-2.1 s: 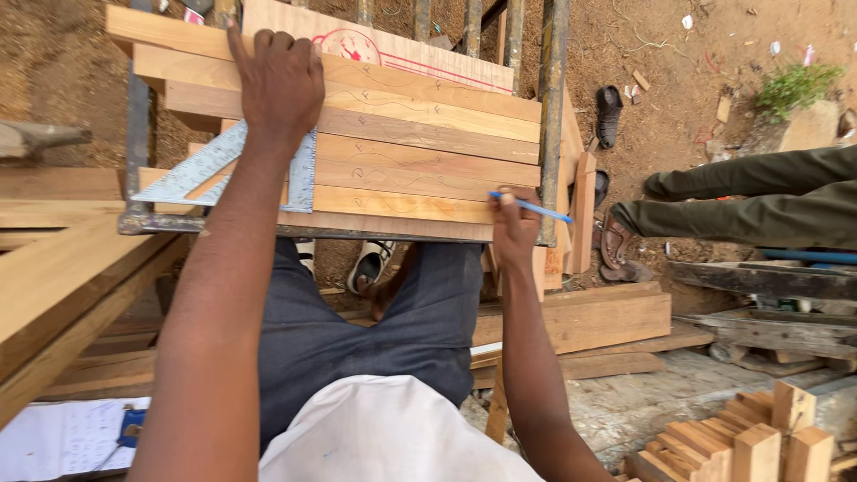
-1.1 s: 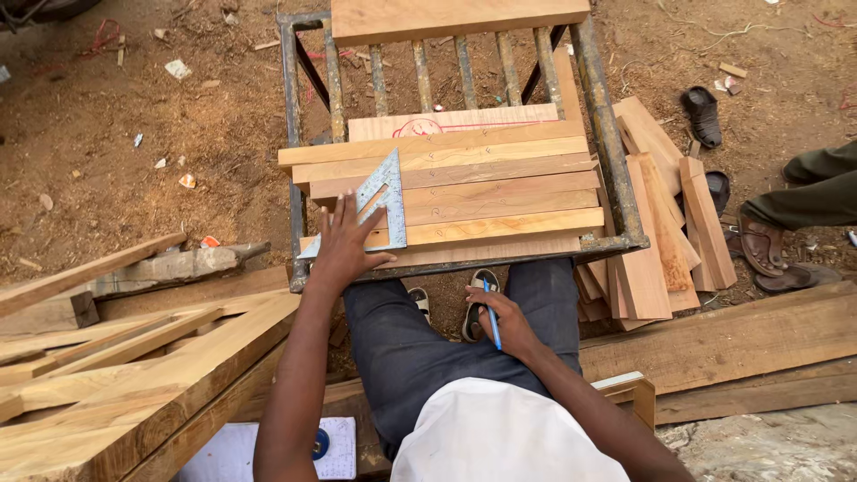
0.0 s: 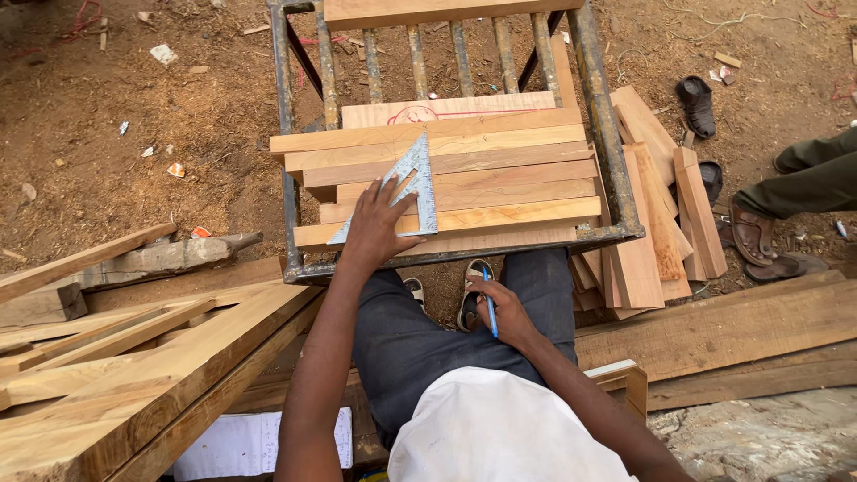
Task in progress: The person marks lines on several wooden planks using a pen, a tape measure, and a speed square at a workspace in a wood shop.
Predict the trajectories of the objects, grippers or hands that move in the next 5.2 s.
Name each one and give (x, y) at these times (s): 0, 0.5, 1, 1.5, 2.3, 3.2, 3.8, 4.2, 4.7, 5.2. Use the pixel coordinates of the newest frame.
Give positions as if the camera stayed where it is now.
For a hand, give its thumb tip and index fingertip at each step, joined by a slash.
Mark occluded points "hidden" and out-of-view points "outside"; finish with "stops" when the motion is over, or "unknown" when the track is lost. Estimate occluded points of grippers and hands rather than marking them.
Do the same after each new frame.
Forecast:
blue pen: (490, 304) (498, 300) (493, 226) (456, 147) (450, 173) (487, 291) (488, 290) (486, 290) (490, 289) (495, 280)
right hand: (480, 303)/(470, 289) (481, 289)/(471, 272) (473, 216)/(469, 208) (439, 147)/(438, 139) (435, 177)/(434, 172) (474, 295)/(466, 284) (475, 295)/(467, 284) (473, 294)/(466, 284) (476, 292)/(469, 282) (478, 278)/(471, 267)

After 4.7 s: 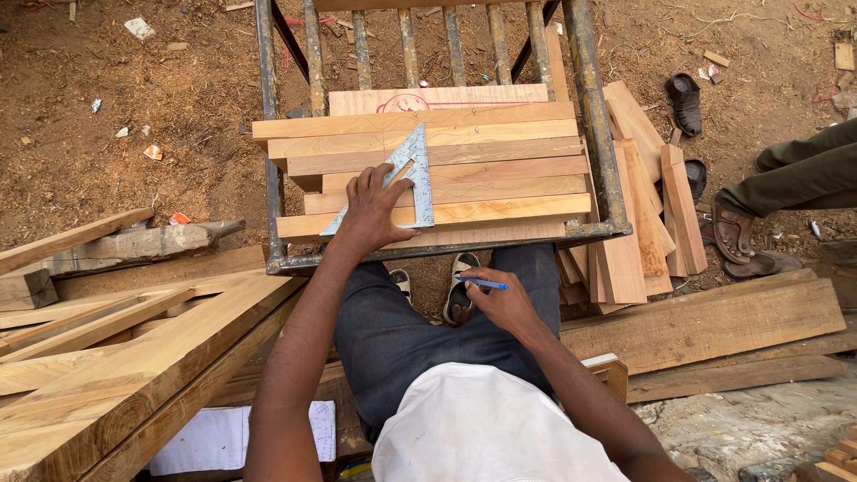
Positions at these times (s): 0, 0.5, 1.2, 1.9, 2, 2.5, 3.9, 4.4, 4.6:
metal speed square: (400, 191) (401, 191) (398, 194) (398, 196) (398, 197) (399, 198) (500, 182) stops
blue pen: (482, 283) (487, 273) (463, 150) (444, 137) (442, 136) (453, 247) (548, 266) (569, 161) (545, 129)
left hand: (413, 240)/(410, 185) (416, 239)/(409, 184) (414, 242)/(406, 186) (413, 244)/(405, 190) (412, 244)/(405, 192) (412, 244)/(406, 191) (514, 223)/(516, 173) (510, 224)/(510, 166) (509, 225)/(509, 167)
right hand: (468, 286)/(461, 276) (470, 272)/(463, 260) (444, 147)/(441, 138) (429, 135)/(428, 125) (428, 136)/(426, 124) (436, 245)/(437, 238) (532, 258)/(529, 247) (553, 151)/(548, 144) (532, 125)/(530, 116)

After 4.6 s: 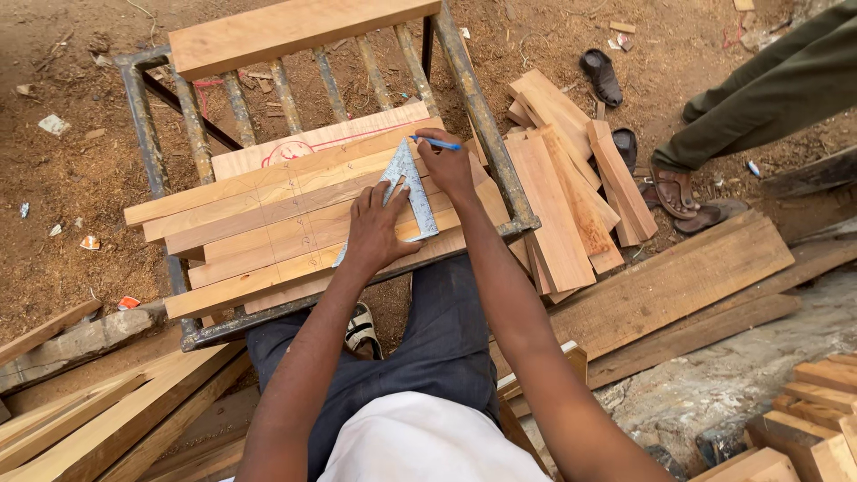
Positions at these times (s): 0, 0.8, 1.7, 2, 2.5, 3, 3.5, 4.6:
blue pen: (435, 142) (467, 255) (432, 157) (472, 250) (455, 270) (461, 269) (463, 177) (500, 248)
right hand: (420, 141)/(418, 132) (451, 253)/(447, 244) (417, 160)/(418, 153) (455, 250)/(452, 240) (439, 269)/(435, 257) (443, 267)/(439, 255) (443, 170)/(440, 161) (476, 249)/(472, 241)

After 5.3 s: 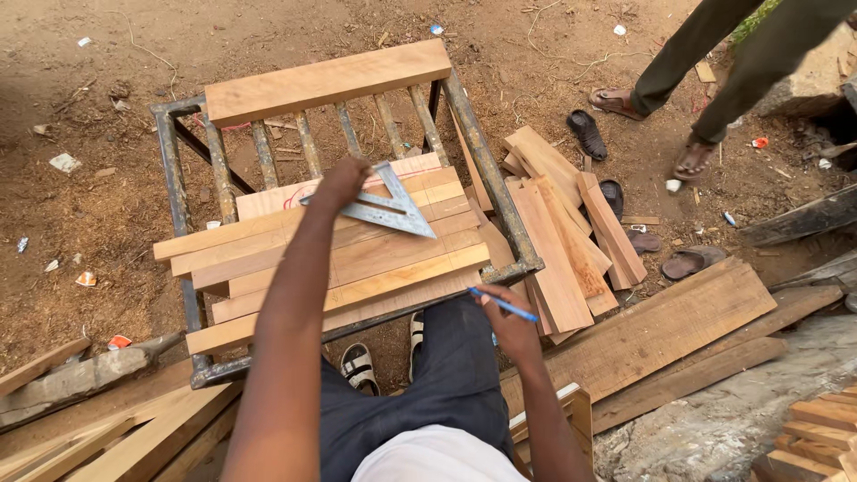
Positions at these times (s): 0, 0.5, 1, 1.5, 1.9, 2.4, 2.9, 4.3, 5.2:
metal speed square: (379, 201) (400, 216) (401, 215) (397, 218) (397, 219) (397, 219) (398, 220) (403, 216) (403, 216)
blue pen: (503, 304) (502, 297) (492, 275) (445, 189) (441, 185) (440, 185) (437, 183) (446, 190) (439, 188)
left hand: (372, 170)/(371, 171) (401, 182)/(395, 185) (401, 181)/(395, 184) (398, 183)/(392, 186) (398, 185)/(394, 188) (398, 186)/(393, 189) (398, 185)/(393, 187) (404, 183)/(396, 185) (405, 184)/(397, 185)
right hand: (485, 297)/(479, 287) (484, 288)/(479, 275) (472, 262)/(468, 251) (429, 187)/(428, 182) (428, 188)/(424, 182) (426, 186)/(424, 181) (424, 185)/(424, 182) (434, 187)/(432, 181) (428, 188)/(425, 179)

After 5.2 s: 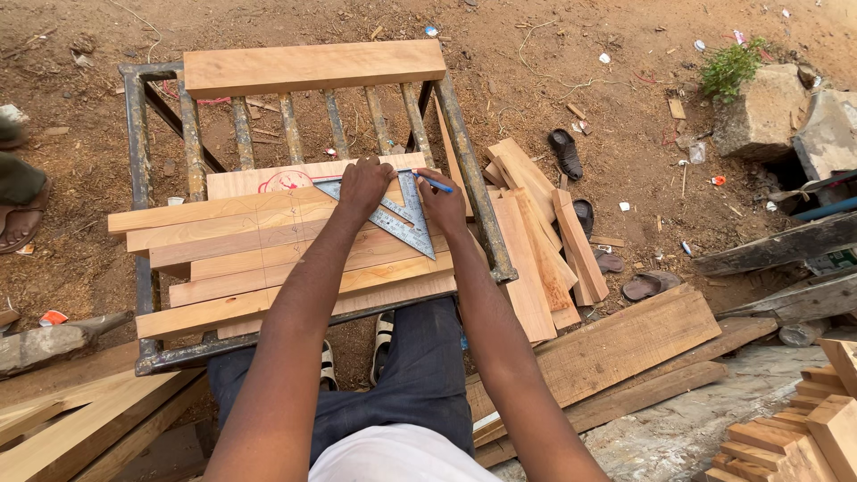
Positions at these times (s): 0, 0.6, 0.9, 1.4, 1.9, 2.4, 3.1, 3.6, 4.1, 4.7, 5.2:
metal speed square: (391, 206) (394, 206) (392, 199) (390, 199) (308, 200) (249, 223) stops
blue pen: (433, 182) (484, 240) (448, 190) (453, 200) (483, 284) (379, 266) (352, 268) (350, 248) (282, 185) (297, 195) (295, 193)
left hand: (396, 174)/(388, 174) (396, 172)/(388, 173) (397, 179)/(384, 161) (389, 179)/(384, 161) (290, 169)/(301, 159) (239, 189)/(247, 183) (234, 187)/(246, 182) (234, 187)/(244, 179) (259, 202)/(244, 181) stops
right hand: (421, 181)/(419, 171) (467, 224)/(462, 219) (433, 185)/(432, 180) (436, 209)/(436, 205) (465, 266)/(459, 254) (362, 258)/(356, 246) (340, 264)/(331, 251) (330, 238)/(325, 224) (269, 186)/(270, 180) (281, 187)/(281, 181) (279, 192)/(279, 185)

